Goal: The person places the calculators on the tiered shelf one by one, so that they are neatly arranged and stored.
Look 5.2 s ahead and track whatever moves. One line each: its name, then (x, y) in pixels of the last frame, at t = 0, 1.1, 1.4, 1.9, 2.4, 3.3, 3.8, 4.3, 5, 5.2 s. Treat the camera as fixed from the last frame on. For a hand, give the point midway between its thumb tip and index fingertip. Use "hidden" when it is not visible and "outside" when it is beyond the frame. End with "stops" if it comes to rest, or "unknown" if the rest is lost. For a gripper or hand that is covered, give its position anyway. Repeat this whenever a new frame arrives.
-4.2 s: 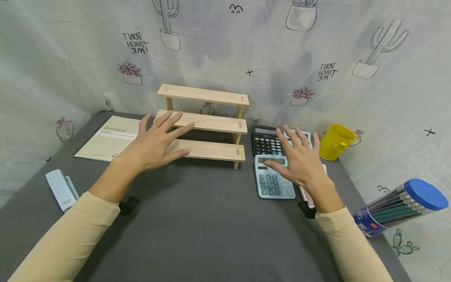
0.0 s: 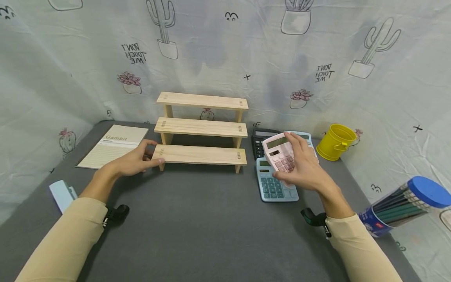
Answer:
pink calculator: (283, 156) (250, 135) (242, 127) (224, 116) (213, 104) (194, 99) (187, 96) (187, 96) (184, 93) (184, 93)
right hand: (278, 153) (244, 131) (235, 124) (218, 113) (207, 100) (186, 94) (177, 96) (182, 102) (179, 98) (179, 98)

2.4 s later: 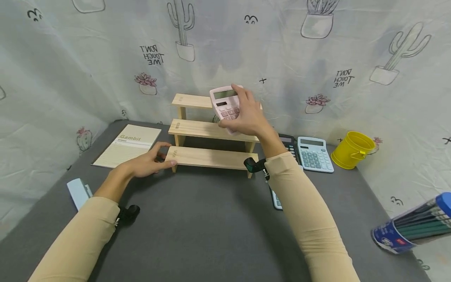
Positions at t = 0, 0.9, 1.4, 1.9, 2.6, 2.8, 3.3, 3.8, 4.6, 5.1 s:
pink calculator: (229, 107) (210, 101) (203, 99) (204, 99) (200, 95) stops
right hand: (223, 103) (202, 97) (193, 98) (198, 104) (194, 100) (194, 101) (194, 97) (205, 103) (229, 124) (254, 137)

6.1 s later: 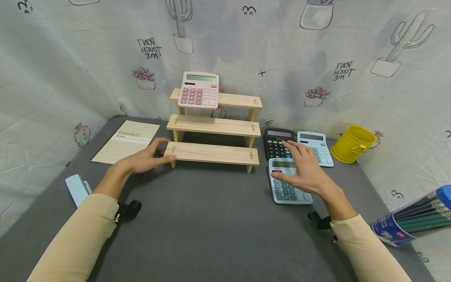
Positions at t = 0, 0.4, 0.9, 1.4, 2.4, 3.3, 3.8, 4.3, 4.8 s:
light blue calculator: (290, 181) (290, 181) (290, 181) (290, 181) (289, 174) (286, 148) (277, 137) (271, 121) (260, 106)
right hand: (278, 157) (278, 166) (277, 172) (277, 177) (282, 171) (280, 146) (269, 136) (263, 119) (251, 103)

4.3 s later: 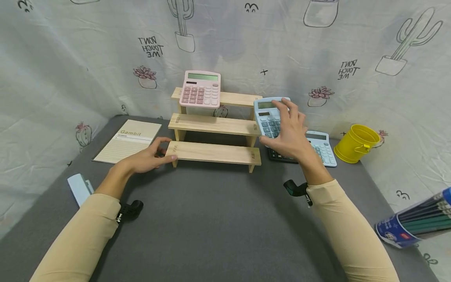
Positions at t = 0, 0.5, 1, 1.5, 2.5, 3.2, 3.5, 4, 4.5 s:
light blue calculator: (273, 120) (263, 105) (250, 99) (244, 96) (239, 92) stops
right hand: (266, 118) (253, 102) (240, 96) (230, 97) (229, 99) (227, 99) (227, 100) (243, 103) (266, 113)

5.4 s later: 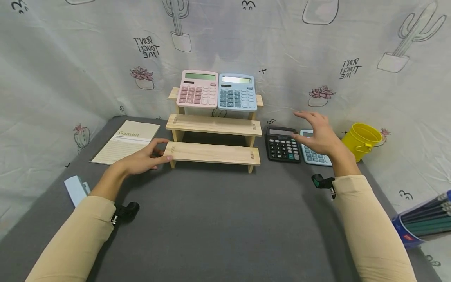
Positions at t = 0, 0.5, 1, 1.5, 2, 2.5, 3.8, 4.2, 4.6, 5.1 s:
light blue calculator: (316, 148) (316, 148) (316, 148) (316, 147) (317, 148) (317, 150) (306, 138) (286, 143) (264, 147) (245, 145)
right hand: (292, 124) (304, 134) (305, 140) (309, 147) (315, 148) (319, 146) (307, 137) (287, 143) (266, 149) (247, 149)

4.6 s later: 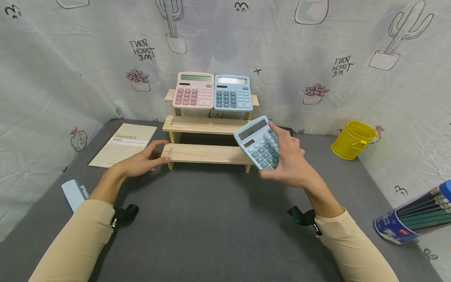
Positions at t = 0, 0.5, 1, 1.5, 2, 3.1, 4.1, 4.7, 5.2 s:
light blue calculator: (260, 144) (242, 143) (228, 141) (216, 136) (207, 131) (192, 128) (194, 124) (190, 119) (187, 118)
right hand: (263, 147) (244, 148) (229, 145) (214, 141) (201, 138) (185, 130) (189, 128) (185, 124) (186, 122)

